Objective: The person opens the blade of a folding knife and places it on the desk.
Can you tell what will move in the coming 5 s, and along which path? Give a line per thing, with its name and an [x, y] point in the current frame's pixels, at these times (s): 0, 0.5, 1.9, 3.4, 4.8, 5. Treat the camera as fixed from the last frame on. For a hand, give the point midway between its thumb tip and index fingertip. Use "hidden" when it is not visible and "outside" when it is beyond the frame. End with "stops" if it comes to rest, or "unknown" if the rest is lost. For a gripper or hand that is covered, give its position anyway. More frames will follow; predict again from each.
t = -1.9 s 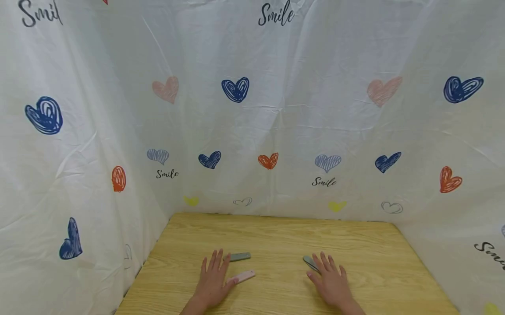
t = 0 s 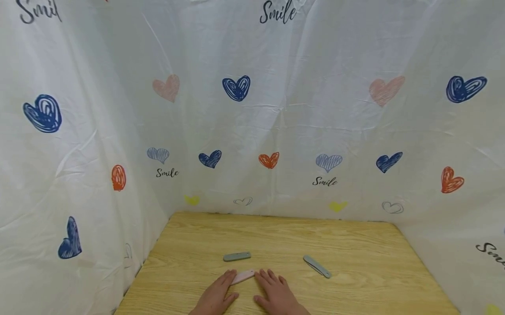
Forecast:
pink folding knife: [242, 277] [242, 280] [256, 297] [268, 306] [275, 307] [273, 299]
left hand: [235, 287] [235, 287] [248, 302] [258, 300] [258, 300] [252, 291]
right hand: [251, 289] [250, 290] [261, 302] [263, 302] [275, 286] [284, 278]

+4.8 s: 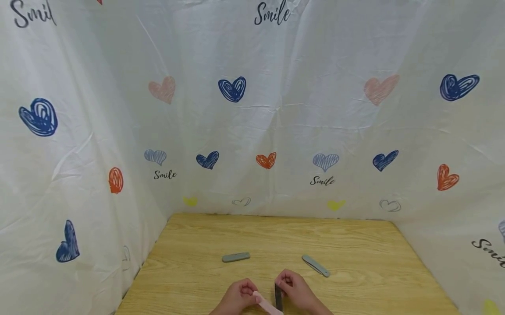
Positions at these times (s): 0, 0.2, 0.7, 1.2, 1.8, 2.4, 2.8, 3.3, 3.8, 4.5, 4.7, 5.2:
pink folding knife: [274, 306] [272, 298] [270, 283] [274, 271] [273, 273] [273, 273] [274, 273] [272, 273] [268, 273] stops
left hand: [257, 300] [251, 291] [248, 278] [250, 274] [249, 272] [246, 267] [246, 267] [245, 268] [233, 262] [221, 258] stops
right hand: [274, 286] [282, 277] [291, 275] [298, 275] [297, 273] [300, 272] [301, 272] [300, 272] [290, 263] [256, 251] [256, 251] [248, 252]

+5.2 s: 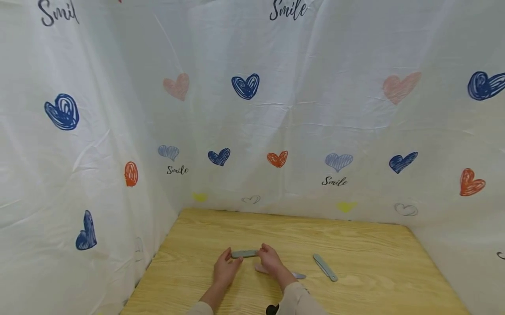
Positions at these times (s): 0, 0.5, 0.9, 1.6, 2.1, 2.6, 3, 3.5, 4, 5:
gray-green folding knife: [245, 254] [246, 253] [250, 255] [258, 256] [264, 260] [276, 283] [279, 295] [281, 298] [283, 292] [278, 282]
left hand: [232, 256] [231, 255] [235, 254] [246, 253] [252, 258] [263, 268] [268, 276] [272, 278] [273, 280] [257, 267]
right hand: [257, 250] [258, 249] [260, 249] [262, 254] [266, 263] [268, 276] [272, 284] [274, 285] [278, 278] [296, 272]

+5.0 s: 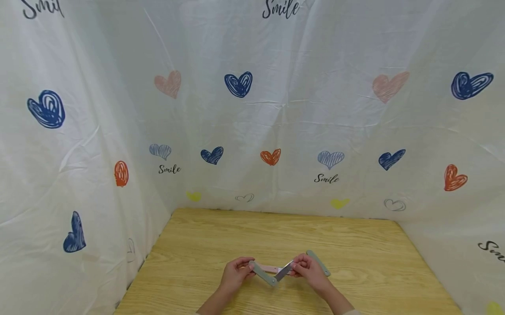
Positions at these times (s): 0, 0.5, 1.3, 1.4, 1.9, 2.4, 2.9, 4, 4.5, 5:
gray-green folding knife: [272, 279] [271, 260] [273, 268] [273, 270] [272, 275] [271, 281] [271, 282] [266, 273] stops
left hand: [251, 265] [246, 259] [250, 266] [252, 269] [250, 275] [248, 278] [248, 280] [287, 267] [300, 263] [307, 268]
right hand: [289, 269] [293, 261] [297, 267] [300, 268] [300, 273] [300, 283] [300, 283] [315, 259] [312, 259] [311, 263]

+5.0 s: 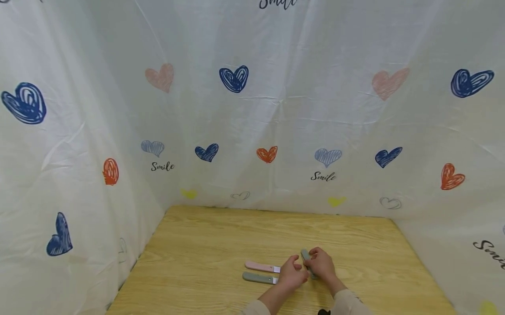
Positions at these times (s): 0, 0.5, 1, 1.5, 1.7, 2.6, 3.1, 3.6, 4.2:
gray-green folding knife: [309, 262] [305, 265] [300, 266] [294, 267] [292, 266] [285, 266] [281, 269] stops
left hand: [304, 268] [303, 271] [295, 271] [289, 270] [287, 267] [278, 267] [274, 267] [270, 265] [270, 262]
right hand: [307, 262] [303, 267] [297, 267] [290, 267] [288, 265] [279, 264] [276, 267] stops

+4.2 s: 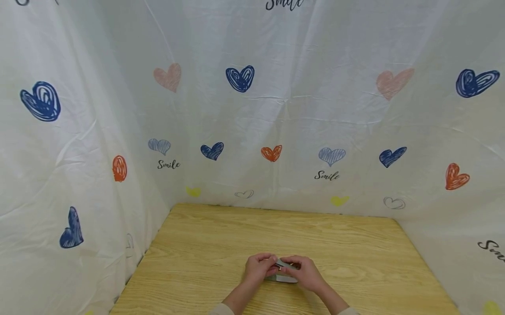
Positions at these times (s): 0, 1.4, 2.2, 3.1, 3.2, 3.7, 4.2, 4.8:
gray-green folding knife: [285, 266] [282, 266] [283, 270] [283, 276] [282, 271] [278, 263] [274, 284] [272, 288]
left hand: [274, 260] [276, 265] [275, 272] [262, 271] [259, 269] [253, 265] [248, 279] [244, 280]
right hand: [279, 267] [280, 267] [280, 268] [294, 263] [297, 263] [299, 267] [301, 286] [303, 286]

